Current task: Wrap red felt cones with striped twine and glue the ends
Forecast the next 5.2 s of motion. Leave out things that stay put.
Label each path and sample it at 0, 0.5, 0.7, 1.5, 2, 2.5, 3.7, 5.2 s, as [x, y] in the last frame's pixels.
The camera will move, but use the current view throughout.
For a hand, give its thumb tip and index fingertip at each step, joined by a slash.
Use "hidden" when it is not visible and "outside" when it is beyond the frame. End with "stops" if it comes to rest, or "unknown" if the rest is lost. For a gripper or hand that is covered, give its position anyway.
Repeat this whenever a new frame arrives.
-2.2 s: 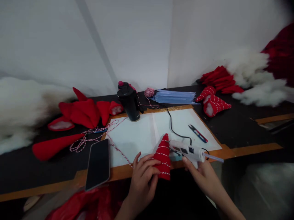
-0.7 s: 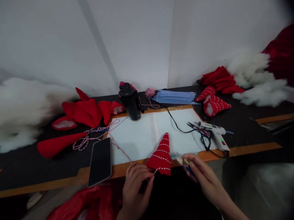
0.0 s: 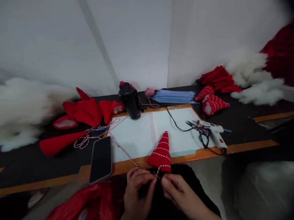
red felt cone with striped twine spiral: [161, 155] [161, 155] [161, 155] [165, 153] [167, 151] [142, 138] [152, 147] [152, 147]
white hot glue gun: [215, 132] [215, 132] [215, 132] [215, 129] [260, 152] [214, 171] [196, 167] [207, 134]
yellow and blue thread snips: [159, 177] [162, 181] [161, 179] [185, 139] stops
red and white striped twine: [131, 160] [133, 160] [133, 160] [124, 150] stops
left hand: [151, 178]/[152, 178] [153, 181]/[156, 183] [149, 176]/[151, 178] [156, 162]/[163, 161] [166, 158]/[170, 156] [149, 144]/[151, 142] [159, 155]/[161, 156] [159, 154]/[161, 155]
right hand: [163, 179]/[165, 190] [162, 180]/[164, 191] [165, 183]/[170, 197] [215, 138]/[221, 133] [239, 160]/[237, 156] [209, 177]/[204, 163] [192, 175]/[191, 173] [168, 152]/[166, 155]

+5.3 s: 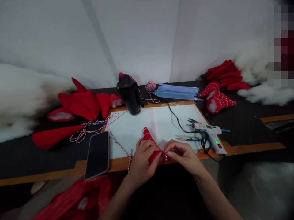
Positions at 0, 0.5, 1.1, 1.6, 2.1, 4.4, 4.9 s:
red felt cone with striped twine spiral: [152, 145] [151, 145] [151, 145] [152, 145] [151, 146] [223, 115] [223, 115]
left hand: [158, 152]/[161, 153] [158, 153]/[161, 153] [158, 154]/[161, 154] [158, 155]/[161, 155] [159, 158]/[163, 158] [111, 173]/[111, 163] [85, 105]/[83, 104]
right hand: [167, 154]/[166, 154] [166, 155]/[165, 152] [167, 158]/[164, 155] [167, 157]/[167, 155] [165, 156]/[166, 149] [227, 117]/[229, 115] unknown

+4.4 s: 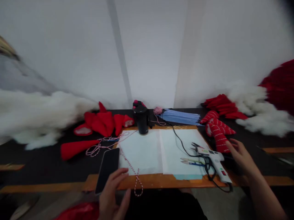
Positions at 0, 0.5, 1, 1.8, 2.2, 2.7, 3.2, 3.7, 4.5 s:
red felt cone: [101, 123] [100, 126] [103, 133] [158, 172] [157, 169] [155, 168] [160, 163] [161, 161] [115, 161]
white hot glue gun: [216, 161] [216, 161] [208, 163] [188, 166] [185, 162] [189, 165] [190, 168] [190, 164] [202, 152]
left hand: [124, 186]/[126, 175] [108, 124]/[106, 122] [94, 137]/[86, 132] [155, 156]/[153, 146] [157, 156]/[154, 148] [156, 153]/[147, 153] [162, 161]/[160, 152] [163, 160]/[162, 152] [121, 153]/[109, 148]

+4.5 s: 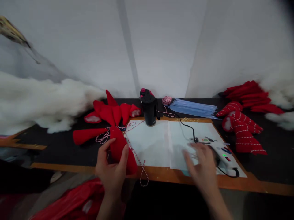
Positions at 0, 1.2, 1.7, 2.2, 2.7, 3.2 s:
red felt cone: [122, 151] [157, 155] [169, 157] stops
red and white striped twine: [140, 164] hidden [194, 175] [193, 174] stops
left hand: [126, 145]/[114, 139] [159, 155]/[158, 146] [170, 161]/[173, 150] [170, 162]/[174, 150] [169, 163]/[174, 150] [169, 164]/[172, 147]

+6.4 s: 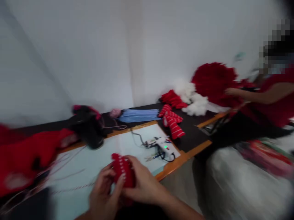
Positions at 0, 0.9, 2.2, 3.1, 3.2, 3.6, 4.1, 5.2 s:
red felt cone: [124, 171] [124, 177] [125, 192] [124, 195] [124, 196] [124, 199] [127, 192] [128, 190]
red and white striped twine: hidden [107, 182] [74, 198] [75, 198] [75, 198] [76, 198] stops
right hand: [118, 197]/[122, 158] [122, 184]/[122, 161] [120, 187]/[123, 168] [121, 189]/[125, 169] [121, 190]/[126, 170] [123, 189]/[126, 170] [120, 195]/[126, 168] [127, 184]/[128, 170]

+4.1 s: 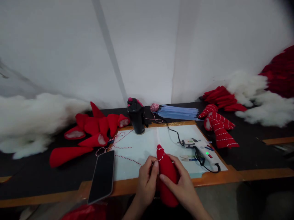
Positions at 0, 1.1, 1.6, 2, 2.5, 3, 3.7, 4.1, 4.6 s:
red felt cone: [167, 176] [168, 175] [165, 176] [171, 182] [171, 183] [172, 181] [168, 177] [171, 178] [171, 175]
left hand: [157, 162]/[159, 169] [158, 163]/[162, 169] [155, 162]/[159, 169] [157, 165]/[160, 173] [160, 167]/[163, 174] [160, 168]/[163, 174] [159, 168]/[163, 174] [158, 168]/[161, 177] [160, 166]/[162, 175]
right hand: [162, 175]/[166, 156] [167, 169]/[167, 158] [166, 171]/[166, 161] [172, 168]/[168, 162] [171, 170]/[168, 163] [173, 171]/[171, 164] [167, 176]/[167, 162] [173, 173]/[169, 164] [174, 168]/[172, 160]

